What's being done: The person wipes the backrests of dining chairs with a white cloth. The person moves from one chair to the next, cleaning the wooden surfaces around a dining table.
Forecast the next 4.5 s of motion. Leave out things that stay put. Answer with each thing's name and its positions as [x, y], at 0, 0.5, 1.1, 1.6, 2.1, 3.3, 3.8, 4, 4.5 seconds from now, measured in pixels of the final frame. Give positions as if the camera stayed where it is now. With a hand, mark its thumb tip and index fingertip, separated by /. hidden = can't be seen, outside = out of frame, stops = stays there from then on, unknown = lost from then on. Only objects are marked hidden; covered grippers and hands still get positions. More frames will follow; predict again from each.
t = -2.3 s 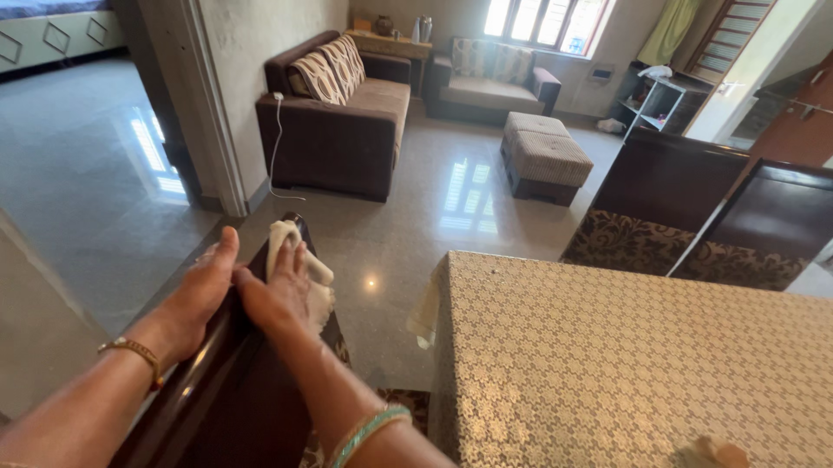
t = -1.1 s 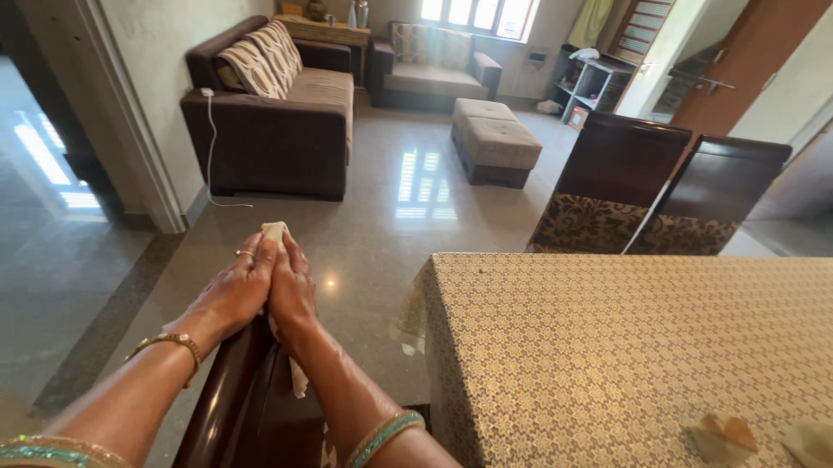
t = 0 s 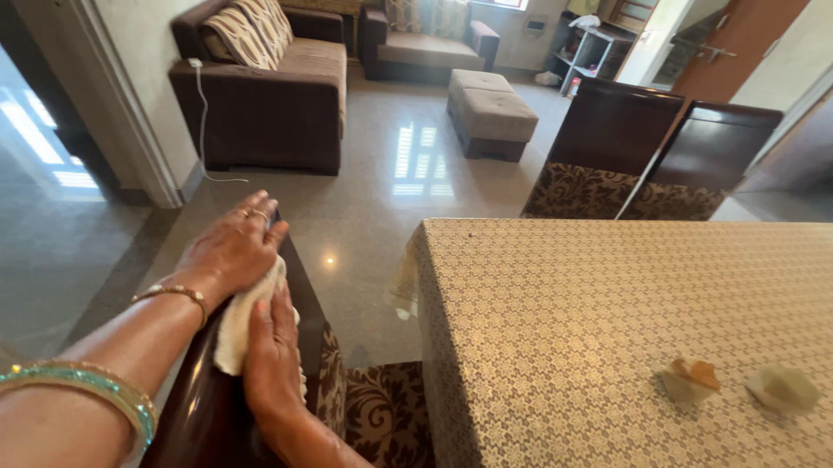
white cloth: [247, 319] [285, 284] [291, 256] [283, 343] [253, 299] outside outside outside outside
dark wooden dining chair with floral upholstery: [306, 383] [306, 383] [306, 383] [306, 383] [306, 383] [306, 383] [306, 383] [306, 383] outside
left hand: [285, 225]/[270, 199] [293, 241]/[275, 203] [296, 264]/[270, 222] [272, 273]/[265, 210] [220, 265]/[215, 274] outside outside outside [122, 430]/[154, 462]
right hand: [265, 302]/[278, 280] [289, 276]/[300, 269] [295, 256]/[305, 245] [294, 336]/[305, 324] [262, 292]/[281, 274] outside outside outside [108, 434]/[209, 339]

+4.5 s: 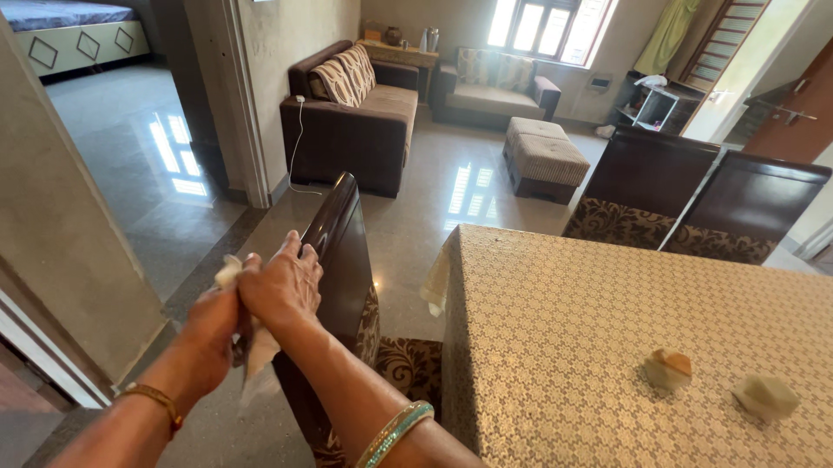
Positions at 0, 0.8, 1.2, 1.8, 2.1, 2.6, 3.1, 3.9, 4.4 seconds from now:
white cloth: [247, 319] [255, 316] [185, 343] [39, 326] [30, 300] [43, 276] [57, 272] [164, 235] [139, 288]
dark wooden dining chair with floral upholstery: [345, 325] [338, 342] [308, 362] [237, 368] [230, 359] [229, 343] [239, 345] [231, 339] [231, 339]
left hand: [249, 272]/[256, 304] [290, 329]/[265, 315] [227, 361]/[194, 349] [92, 348]/[50, 332] [78, 326]/[35, 303] [76, 295]/[48, 282] [91, 305]/[59, 286] [172, 272]/[165, 206] [113, 236]/[120, 219]
right hand: [251, 258]/[302, 232] [261, 279]/[320, 266] [194, 303]/[265, 284] [46, 283]/[96, 296] [36, 263]/[99, 274] [56, 243]/[139, 243] [60, 242]/[166, 234] [210, 208]/[202, 214] [109, 279]/[107, 285]

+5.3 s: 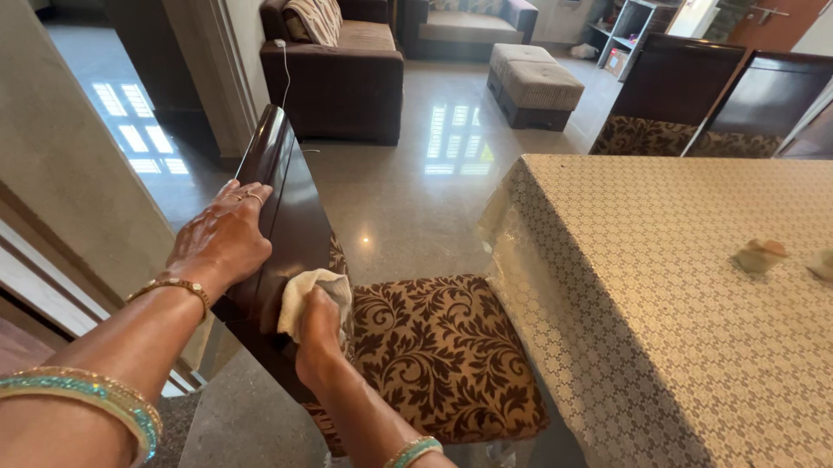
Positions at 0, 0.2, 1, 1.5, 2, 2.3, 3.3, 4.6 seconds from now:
white cloth: [314, 296] [290, 260] [313, 236] [322, 182] [300, 150] [322, 137] [349, 147] [321, 134]
dark wooden dining chair with floral upholstery: [332, 306] [332, 306] [332, 306] [332, 306] [323, 282] [348, 268] [381, 252] [375, 243]
left hand: [246, 234]/[264, 189] [261, 217]/[262, 193] [287, 224]/[257, 189] [259, 155]/[229, 160] [207, 127]/[260, 162] [240, 131]/[291, 153] [303, 152]/[312, 172] [329, 124]/[320, 117]
right hand: [310, 291]/[299, 285] [264, 268]/[257, 259] [284, 232]/[275, 229] [252, 177]/[308, 165] [231, 164]/[285, 138] [277, 163]/[312, 138] [321, 184]/[308, 163] [326, 152]/[348, 145]

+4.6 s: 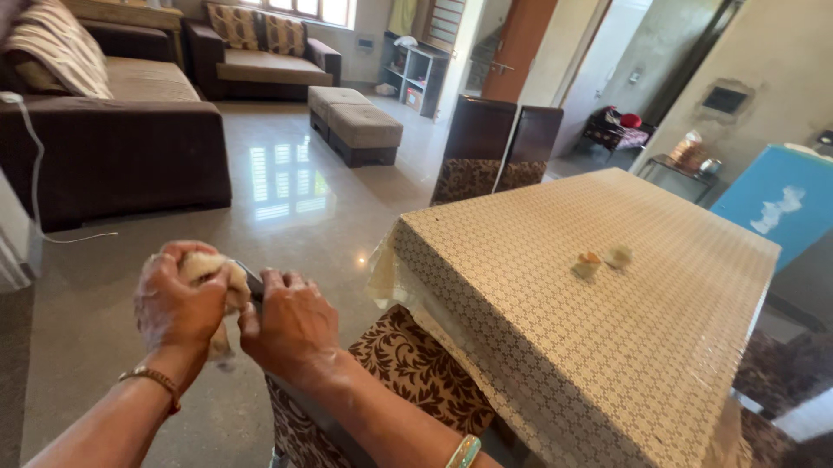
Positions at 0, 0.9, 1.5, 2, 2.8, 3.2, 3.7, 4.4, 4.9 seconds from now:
white cloth: [215, 283] [277, 278] [220, 279] [242, 269] [308, 312] [382, 333] [378, 333] [360, 288] [373, 271]
dark wooden dining chair with floral upholstery: [338, 396] [354, 447] [302, 464] outside outside outside [401, 461] [388, 413] [394, 390]
left hand: [225, 269]/[207, 261] [290, 274]/[273, 264] [244, 276]/[232, 272] [264, 264]/[254, 258] [329, 308]/[318, 305] [391, 352]/[387, 325] [372, 346]/[407, 330] [359, 298]/[391, 292] [373, 280]/[398, 277]
right hand: [245, 312]/[264, 289] [300, 362]/[347, 362] [254, 376]/[300, 383] [268, 403]/[304, 424] [365, 434]/outside [410, 407]/[479, 441] [409, 395]/[471, 437] [392, 340]/[449, 366] [394, 321]/[447, 329]

